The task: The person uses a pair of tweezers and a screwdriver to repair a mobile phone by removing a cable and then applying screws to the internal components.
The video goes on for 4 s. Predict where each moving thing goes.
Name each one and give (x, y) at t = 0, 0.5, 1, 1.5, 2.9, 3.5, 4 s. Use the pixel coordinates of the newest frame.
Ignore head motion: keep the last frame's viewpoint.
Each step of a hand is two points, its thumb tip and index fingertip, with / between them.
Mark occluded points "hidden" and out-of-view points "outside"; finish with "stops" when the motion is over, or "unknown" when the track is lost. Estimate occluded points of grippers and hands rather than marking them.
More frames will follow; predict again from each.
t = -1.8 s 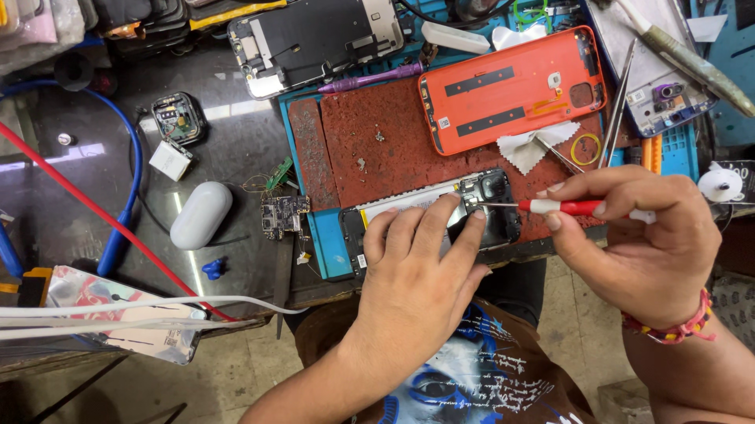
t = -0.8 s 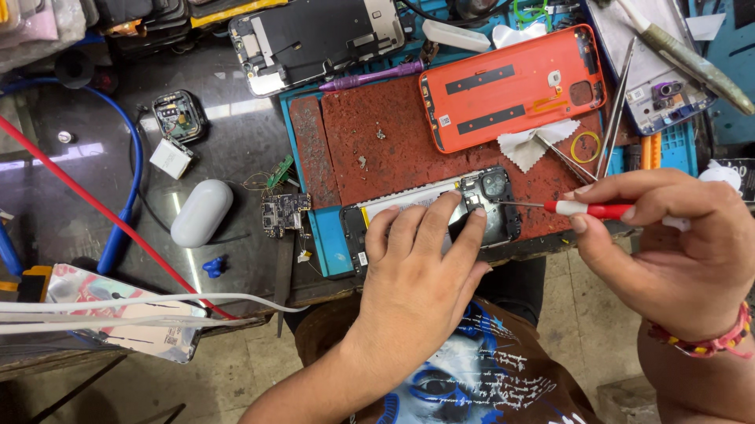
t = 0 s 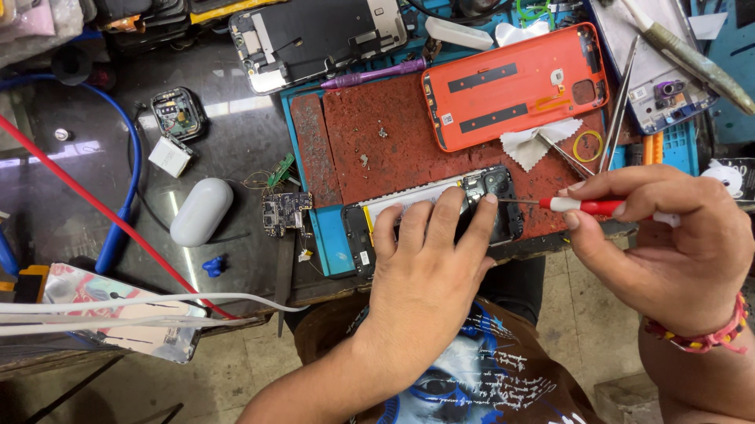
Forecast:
red and white screwdriver: (589, 206) (575, 206) (545, 196) hidden (542, 200) (555, 213) (449, 103)
left hand: (487, 266)/(489, 200) (487, 269)/(483, 203) (480, 276)/(481, 210) (480, 277)/(481, 209) (477, 281)/(478, 209) (471, 279)/(477, 211) (464, 293)/(473, 230)
right hand: (577, 215)/(629, 200) (564, 208)/(610, 197) (539, 221)/(539, 187) (529, 226)/(520, 184) (536, 231)/(529, 190) (543, 230)/(537, 200) (434, 128)/(457, 84)

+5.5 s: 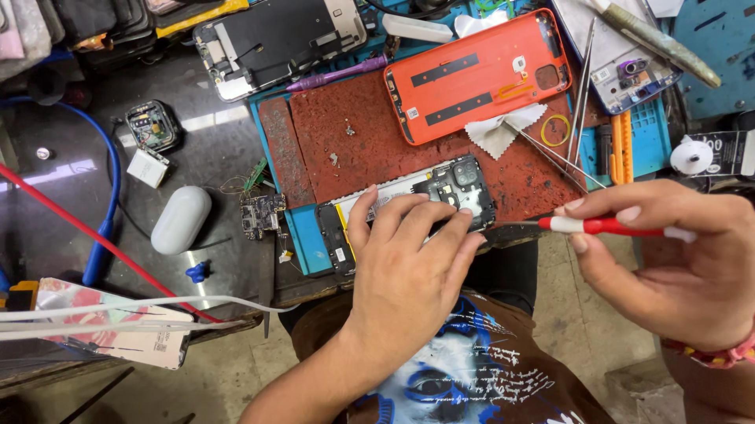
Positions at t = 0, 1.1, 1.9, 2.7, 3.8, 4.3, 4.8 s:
red and white screwdriver: (593, 225) (596, 277) (568, 286) (583, 220) (541, 257) (550, 262) (542, 205)
left hand: (476, 242)/(467, 218) (476, 283)/(468, 270) (482, 279)/(472, 267) (437, 264)/(433, 234) (455, 262)/(446, 250) (457, 268)/(448, 255) (453, 273)/(440, 259)
right hand: (585, 237)/(626, 201) (586, 287)/(613, 253) (557, 296)/(599, 280) (576, 232)/(617, 204) (541, 274)/(566, 254) (548, 278)/(579, 263) (539, 222)/(570, 191)

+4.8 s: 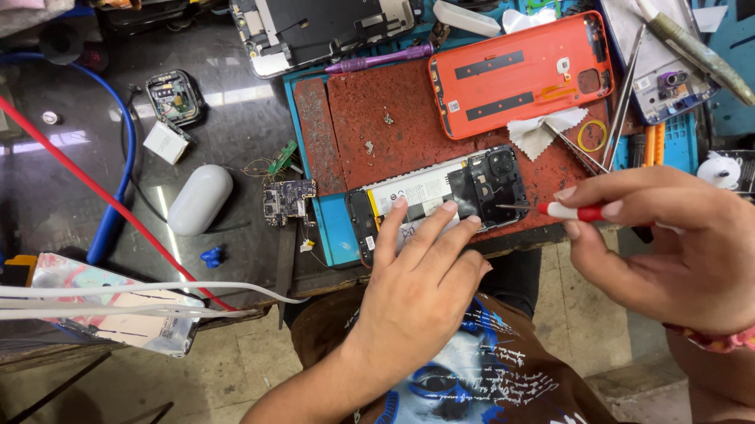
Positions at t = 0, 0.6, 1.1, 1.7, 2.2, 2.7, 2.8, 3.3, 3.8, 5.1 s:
red and white screwdriver: (585, 213) (632, 172) (597, 152) (578, 157) stops
small white cleaning cloth: (540, 132) (540, 132) (540, 132) (540, 132) (540, 132) (573, 101) (589, 71) (615, 122) (505, 158) (520, 182)
left hand: (487, 276)/(475, 261) (433, 224)/(427, 211) (418, 158)/(423, 129) (477, 252)/(477, 173) (473, 254)/(471, 184) (470, 259)/(467, 192) (469, 258)/(465, 193) (478, 269)/(466, 210) (469, 257)/(470, 211) (456, 255)/(470, 211)
right hand: (579, 230)/(623, 201) (602, 186)/(649, 102) (564, 164)/(624, 85) (564, 180)/(588, 146) (603, 233)/(615, 223) (608, 95)/(619, 84) (631, 69)/(646, 68) (653, 111)/(658, 116) (504, 209)/(498, 164) (521, 209)/(528, 179)

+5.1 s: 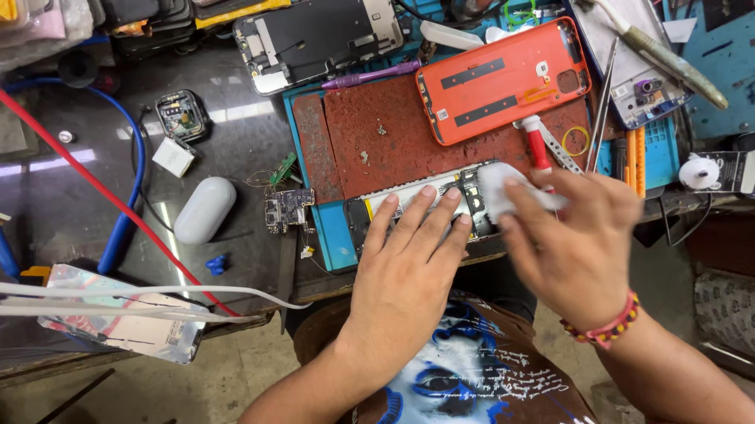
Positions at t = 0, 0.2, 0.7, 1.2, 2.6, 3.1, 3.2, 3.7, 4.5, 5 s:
red and white screwdriver: (541, 159) (541, 159) (541, 159) (541, 159) (541, 159) (541, 159) (541, 159) (549, 163) (465, 162) (413, 156)
small white cleaning cloth: (507, 190) (502, 174) (505, 172) (501, 176) (535, 194) (642, 149) stops
left hand: (450, 259)/(461, 217) (448, 259)/(461, 217) (454, 260)/(461, 219) (453, 261)/(459, 220) (470, 290)/(462, 234) (373, 295)/(371, 272) (363, 293)/(365, 274) (363, 292)/(365, 275) (369, 300)/(365, 283) (372, 301)/(368, 282)
right hand: (509, 215)/(514, 187) (483, 227)/(497, 173) (478, 235)/(491, 176) (486, 237)/(484, 175) (555, 196)/(561, 191) (559, 176)/(570, 158) (550, 181)/(563, 157) (535, 170)/(561, 133) (518, 144)/(533, 121) (466, 140)/(489, 113)

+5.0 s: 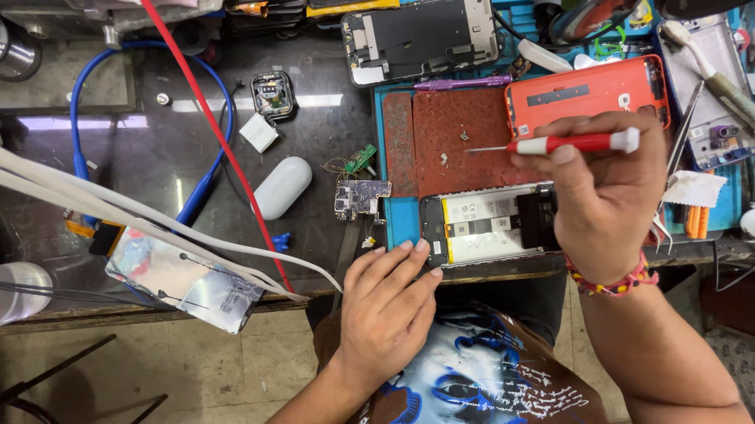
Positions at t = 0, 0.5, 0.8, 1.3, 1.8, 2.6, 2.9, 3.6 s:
red and white screwdriver: (552, 145) (588, 133) (601, 164) (527, 167) (523, 168) (522, 203) (519, 201) (480, 245)
left hand: (430, 291)/(433, 271) (431, 289)/(437, 268) (433, 290)/(440, 270) (434, 291)/(438, 271) (434, 289)/(437, 269) (432, 280)/(432, 256) stops
right hand: (561, 148)/(587, 127) (598, 131)/(630, 115) (613, 157)/(637, 153) (531, 169)/(554, 155) (529, 170)/(555, 150) (528, 197)/(551, 189) (526, 196)/(548, 188) (481, 259)/(474, 237)

